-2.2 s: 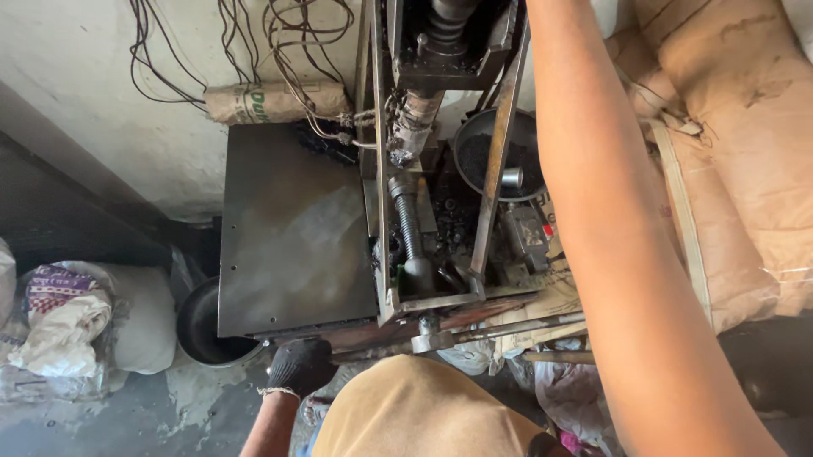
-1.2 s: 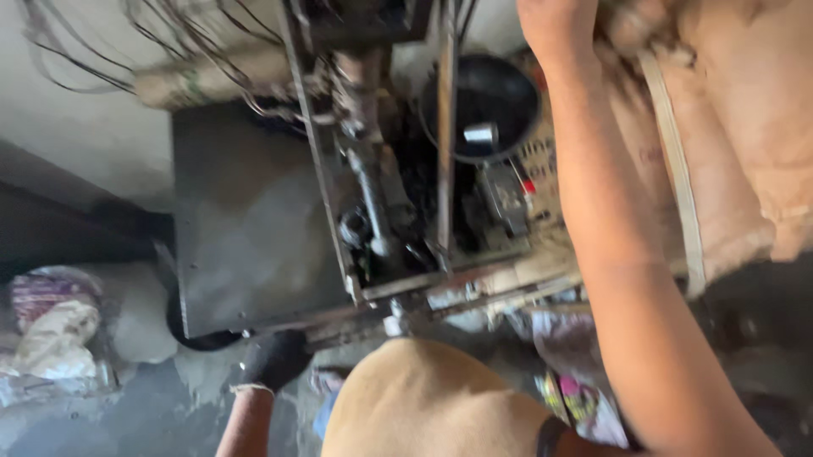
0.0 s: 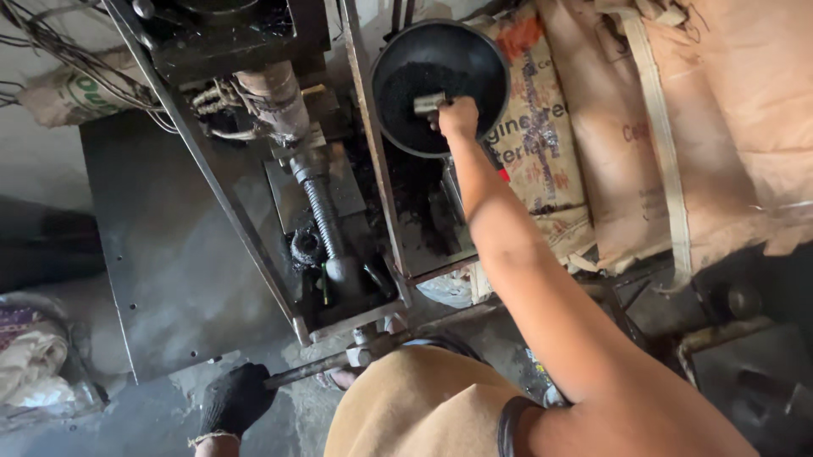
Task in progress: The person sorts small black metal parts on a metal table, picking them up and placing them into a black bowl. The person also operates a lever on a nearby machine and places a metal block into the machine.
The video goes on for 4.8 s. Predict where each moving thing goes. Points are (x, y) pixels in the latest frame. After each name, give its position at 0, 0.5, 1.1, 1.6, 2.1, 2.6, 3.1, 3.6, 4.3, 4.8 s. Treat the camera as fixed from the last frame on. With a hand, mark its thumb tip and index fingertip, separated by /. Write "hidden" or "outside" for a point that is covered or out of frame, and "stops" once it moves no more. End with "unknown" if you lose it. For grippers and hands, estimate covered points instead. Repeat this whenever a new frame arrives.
small steel cup: (429, 104) (434, 69) hidden hidden hidden (457, 119) stops
long steel vise handle bar: (371, 352) (376, 341) (377, 339) (379, 335) (379, 335) (381, 329) (381, 338) (381, 334) (382, 333) (385, 323)
red-tipped control lever: (503, 175) (503, 175) (503, 175) (503, 175) (503, 175) (492, 169) (480, 163) (489, 159) (488, 161) (504, 167)
left hand: (275, 384)/(267, 384) (279, 379)/(270, 379) (278, 381)/(270, 378) (277, 380)/(269, 375) (279, 381)/(272, 377) (281, 369)/(275, 367) (282, 359)/(276, 358) (282, 371)/(274, 373) (279, 373)/(272, 370) (288, 373)/(278, 363)
right hand: (440, 101)/(438, 107) (436, 95)/(443, 86) unknown

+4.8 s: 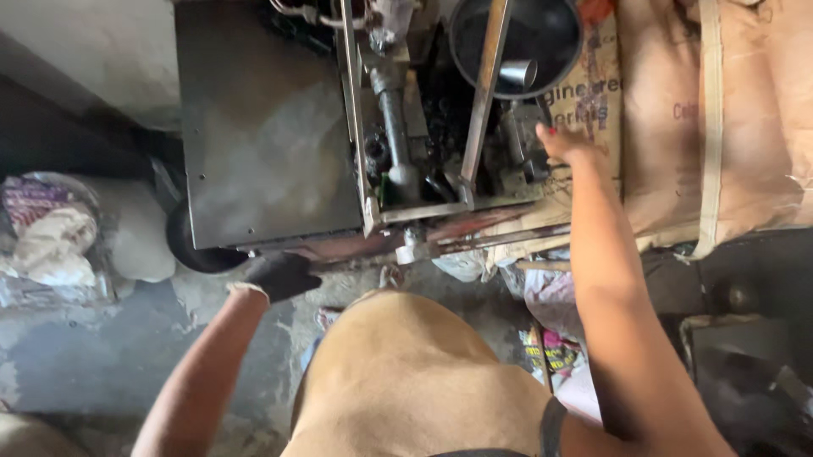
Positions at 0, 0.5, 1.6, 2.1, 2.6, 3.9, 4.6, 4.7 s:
long steel vise handle bar: (415, 253) (417, 261) (419, 278) (423, 267) (427, 254) (352, 288) (446, 267) (430, 266)
left hand: (318, 280)/(307, 272) (313, 271)/(303, 268) (314, 273)/(310, 273) (311, 274)/(307, 271) (311, 270)/(299, 268) (275, 243)/(278, 234) (267, 237)/(273, 230) (264, 234)/(270, 228)
right hand: (543, 132)/(553, 132) (554, 151)/(553, 144) (402, 68)/(405, 65) unknown

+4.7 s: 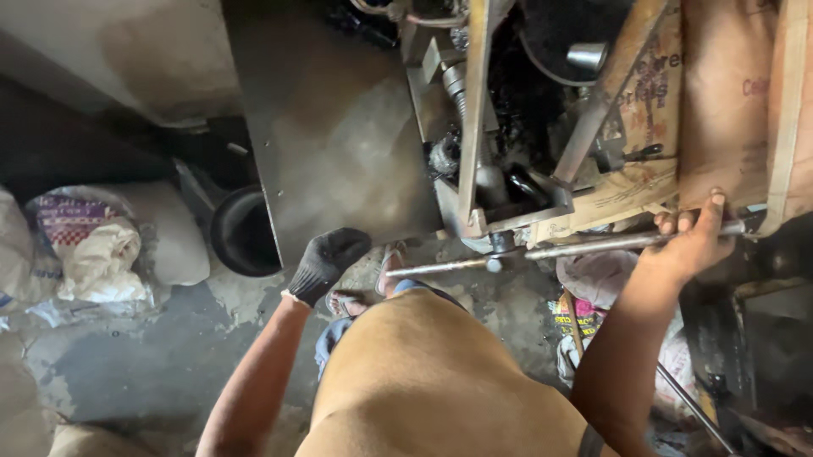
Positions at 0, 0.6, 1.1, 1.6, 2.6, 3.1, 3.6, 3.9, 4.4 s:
metal mold block with guide pins: (442, 48) (399, 79) (392, 76) (346, 191) (372, 207) (365, 198) (324, 221) (330, 220) (336, 220)
square metal mold plate with round cavities: hidden (407, 60) (398, 61) (355, 170) (392, 203) (379, 193) stops
small black molded part: hidden hidden hidden hidden hidden hidden (335, 231) (339, 224) (356, 124)
left hand: (362, 249)/(364, 240) (421, 80)/(389, 51) (399, 74)/(376, 59) (358, 210)/(320, 176) (395, 219)/(395, 155) (376, 230)/(362, 167) (340, 259)/(287, 194) (340, 259)/(296, 201) (339, 259)/(297, 197)
right hand: (718, 200)/(708, 201) (481, 49)/(481, 54) (475, 60)/(472, 58) (507, 189)/(504, 185) (508, 185)/(512, 193) (510, 201)/(506, 195) (340, 227)/(347, 217) (361, 223)/(364, 213) (394, 140)/(386, 141)

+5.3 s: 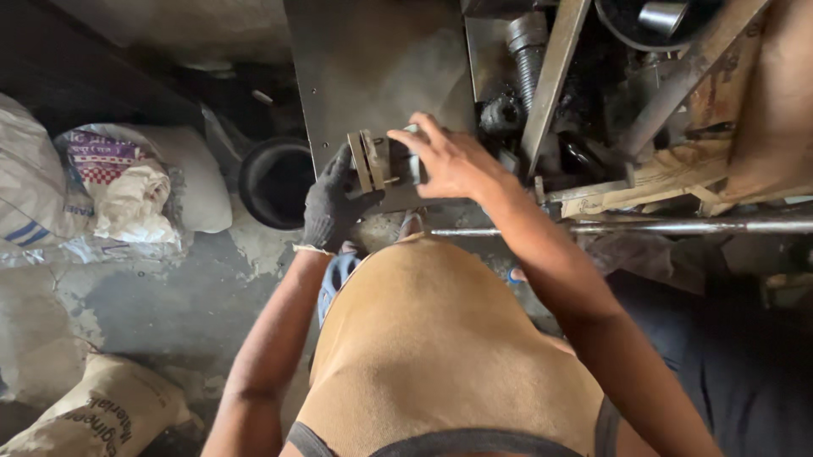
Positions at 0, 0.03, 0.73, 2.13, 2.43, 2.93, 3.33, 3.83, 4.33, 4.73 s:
long steel vise handle bar: (559, 228) (559, 228) (559, 228) (559, 228) (559, 228) (555, 202) (507, 224) (532, 216) (525, 231) (527, 235)
metal mold block with guide pins: (368, 160) (369, 159) (396, 132) outside outside hidden hidden hidden hidden hidden
left hand: (380, 197)/(350, 142) (380, 196)/(351, 139) (412, 154)/(382, 126) (489, 12)/(477, 12) (497, 16)/(481, 18) (415, 100)/(413, 74) (363, 175)/(364, 160) (386, 185)/(389, 173) (440, 255)/(437, 239) (418, 256)/(408, 255)
right hand: (429, 187)/(397, 132) (424, 187)/(392, 131) (547, 172)/(563, 149) (551, 134)/(559, 133) (553, 137)/(560, 135) (633, 202)/(658, 188) (552, 213)/(572, 193) (598, 232)/(588, 228) (760, 181)/(775, 172) (718, 185)/(715, 178)

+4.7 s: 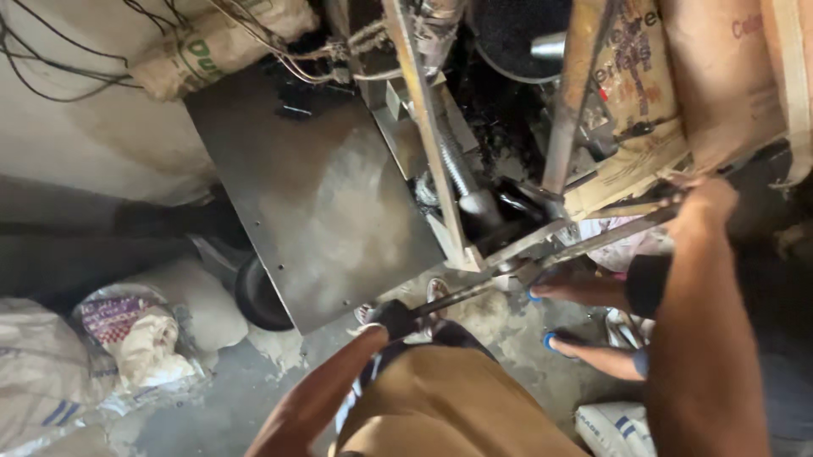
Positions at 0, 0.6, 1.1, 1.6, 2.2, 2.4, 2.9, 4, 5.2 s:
long steel vise handle bar: (518, 273) (504, 269) (495, 262) (480, 255) (487, 262) (489, 262) (493, 262) (497, 263) (501, 261)
red-tipped control lever: (602, 94) (602, 94) (602, 94) (602, 70) (594, 70) (595, 71) (599, 70) (610, 69) (627, 64)
left hand: (418, 324)/(408, 323) (413, 328)/(397, 328) (455, 299)/(452, 300) (457, 298)/(451, 297) (475, 305)/(455, 306) (476, 305)/(459, 310) stops
right hand: (690, 181)/(684, 173) (683, 164)/(664, 163) (707, 163)/(700, 154) (641, 85)/(643, 62) (631, 73)/(626, 67) (631, 73)/(628, 67) (628, 72)/(625, 68) (640, 68)/(632, 63) (661, 61)/(647, 54)

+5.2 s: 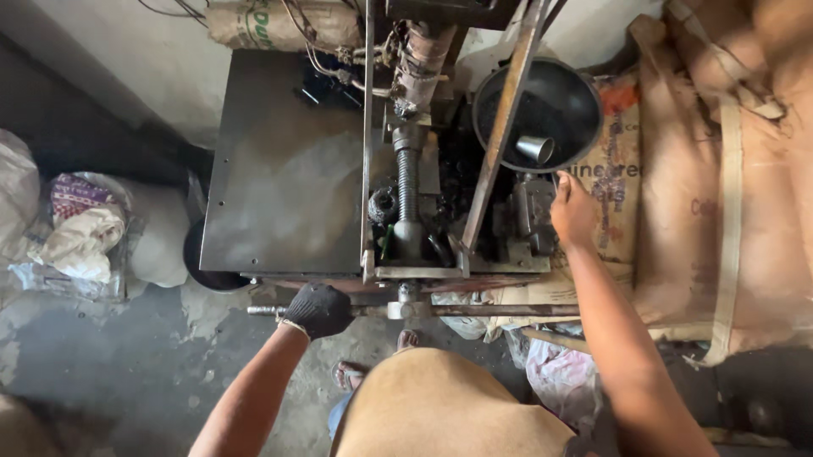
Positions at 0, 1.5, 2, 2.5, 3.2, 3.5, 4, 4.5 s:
long steel vise handle bar: (408, 310) (413, 293) (412, 295) (412, 294) (415, 298) (420, 313) (375, 332) (422, 314)
left hand: (350, 313)/(338, 314) (311, 300)/(297, 294) (298, 293)/(290, 292) (295, 300)/(288, 295) (296, 305)/(286, 306) (305, 315)/(302, 316) (286, 288)/(295, 282) (261, 262)/(264, 252)
right hand: (565, 176)/(560, 169) (561, 231)/(572, 214) (479, 132)/(480, 129) (469, 80)/(472, 74) (618, 262)/(602, 269) (653, 282)/(630, 297) (377, 311)/(375, 310) (388, 302)/(394, 298)

